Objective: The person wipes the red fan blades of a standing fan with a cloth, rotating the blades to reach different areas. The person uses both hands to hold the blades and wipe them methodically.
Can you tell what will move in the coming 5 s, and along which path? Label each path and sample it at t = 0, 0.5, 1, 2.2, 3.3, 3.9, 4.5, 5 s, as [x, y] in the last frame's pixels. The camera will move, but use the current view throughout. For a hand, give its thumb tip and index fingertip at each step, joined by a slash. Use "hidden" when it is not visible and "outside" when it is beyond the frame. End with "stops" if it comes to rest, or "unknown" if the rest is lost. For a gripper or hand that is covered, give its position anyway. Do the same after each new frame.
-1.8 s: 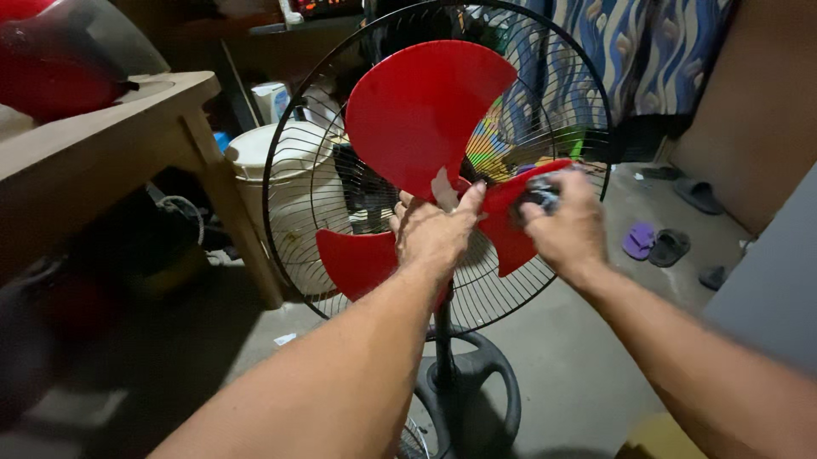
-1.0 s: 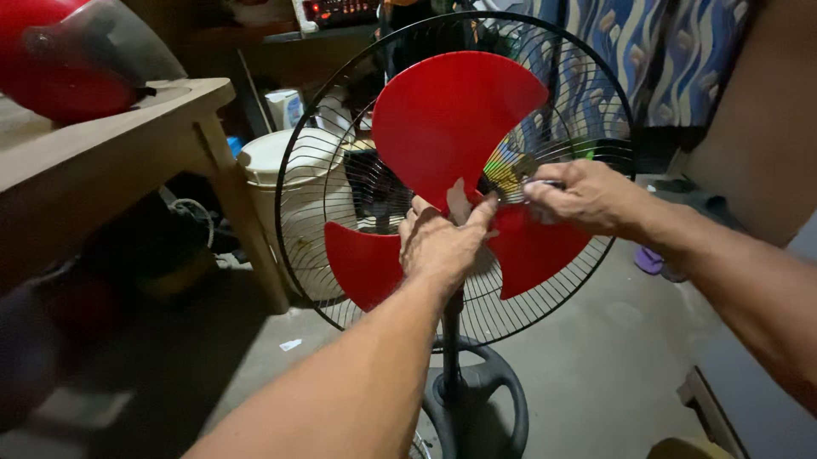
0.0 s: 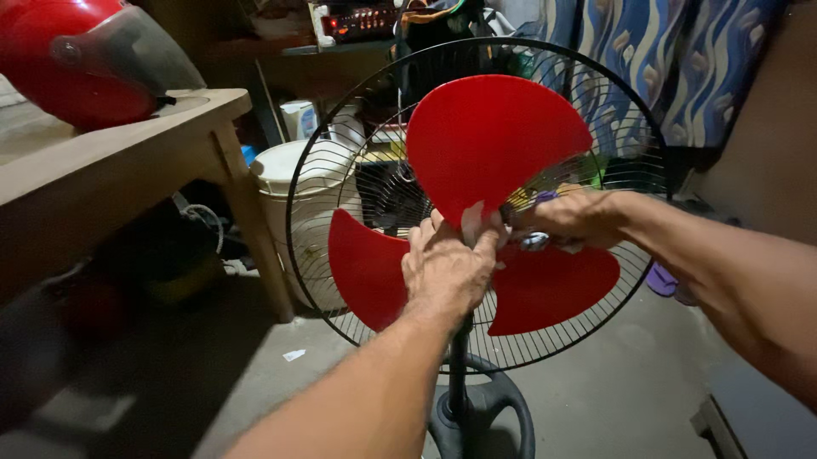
patterned gray cloth: [534, 229] [549, 236] [529, 238] [606, 240] [602, 162] [630, 186] [629, 186] [600, 260]
left hand: [498, 224]/[451, 216] [483, 230]/[440, 215] [485, 212]/[440, 211] [488, 215]/[444, 219] [509, 249]/[497, 201] [502, 255]/[480, 205] [502, 253]/[466, 220] [500, 262]/[453, 209]
right hand: [561, 239]/[511, 231] [585, 254]/[533, 237] [541, 240]/[517, 231] [575, 254]/[584, 260] [579, 187]/[581, 176] [599, 186]/[602, 183] [604, 188]/[612, 180] [597, 249]/[598, 253]

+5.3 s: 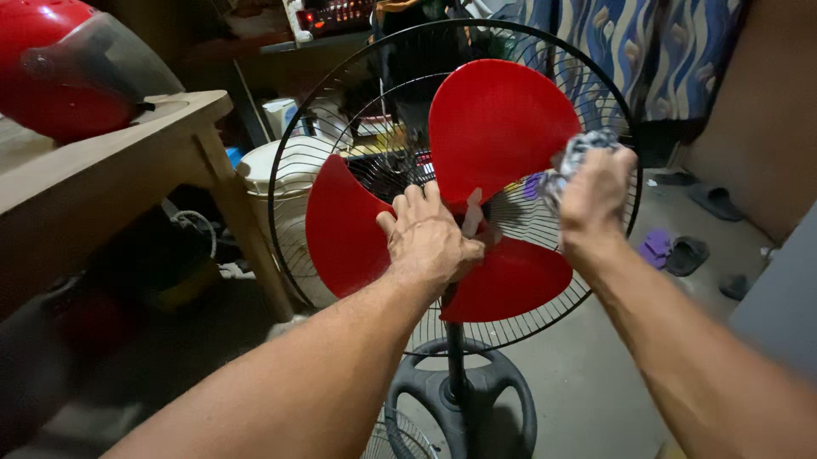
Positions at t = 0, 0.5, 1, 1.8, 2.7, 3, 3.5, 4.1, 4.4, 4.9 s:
patterned gray cloth: [577, 163] [461, 86] [470, 66] [499, 171] [503, 221] [490, 216] [542, 337] [538, 266] [536, 233] [514, 234]
left hand: [474, 250]/[433, 197] [488, 237]/[435, 197] [486, 227]/[439, 199] [479, 242]/[430, 194] [470, 251]/[425, 194] [472, 258]/[427, 197] stops
right hand: [590, 157]/[586, 145] [470, 103]/[478, 76] [494, 111]/[488, 74] [518, 187]/[516, 162] [499, 229]/[498, 241] [479, 229]/[482, 240] [468, 224]/[473, 236] [499, 230]/[495, 249] [553, 225]/[543, 252] [526, 255]/[514, 257]

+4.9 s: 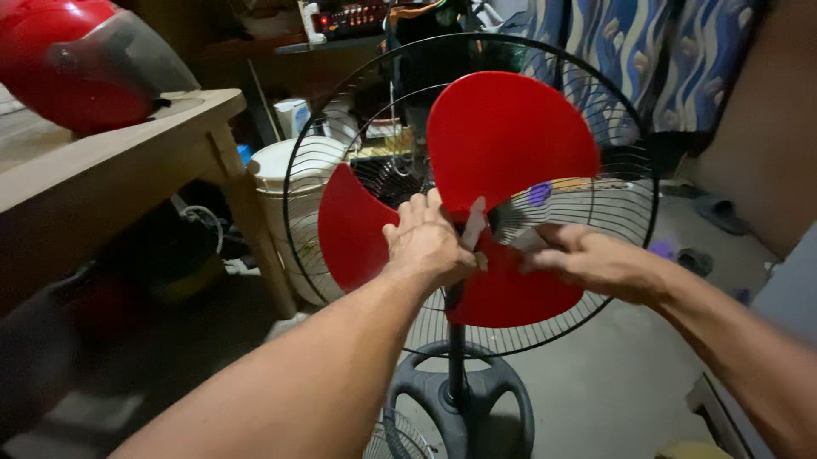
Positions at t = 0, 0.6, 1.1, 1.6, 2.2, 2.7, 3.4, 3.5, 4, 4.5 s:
red three-blade fan propeller: [460, 232] [463, 230] [465, 232] [462, 231] [468, 226] [466, 225] [476, 225] stops
patterned gray cloth: [526, 240] [501, 235] [568, 259] [523, 239] [616, 224] [631, 222] [609, 254] [610, 253] [607, 254] [598, 211]
left hand: [483, 266]/[438, 200] [485, 258]/[443, 200] [498, 260]/[442, 204] [491, 258]/[439, 205] [505, 235]/[423, 210] [491, 218]/[446, 241] [531, 244]/[467, 188] [525, 240]/[488, 173] [497, 235]/[480, 200] [493, 249]/[467, 194]
right hand: [538, 261]/[525, 263] [501, 243]/[507, 254] [572, 272]/[552, 263] [537, 251]/[527, 234] [601, 231]/[595, 219] [621, 213]/[612, 199] [603, 231]/[597, 215] [604, 234]/[593, 223] [592, 269]/[603, 241] [592, 217]/[608, 205]

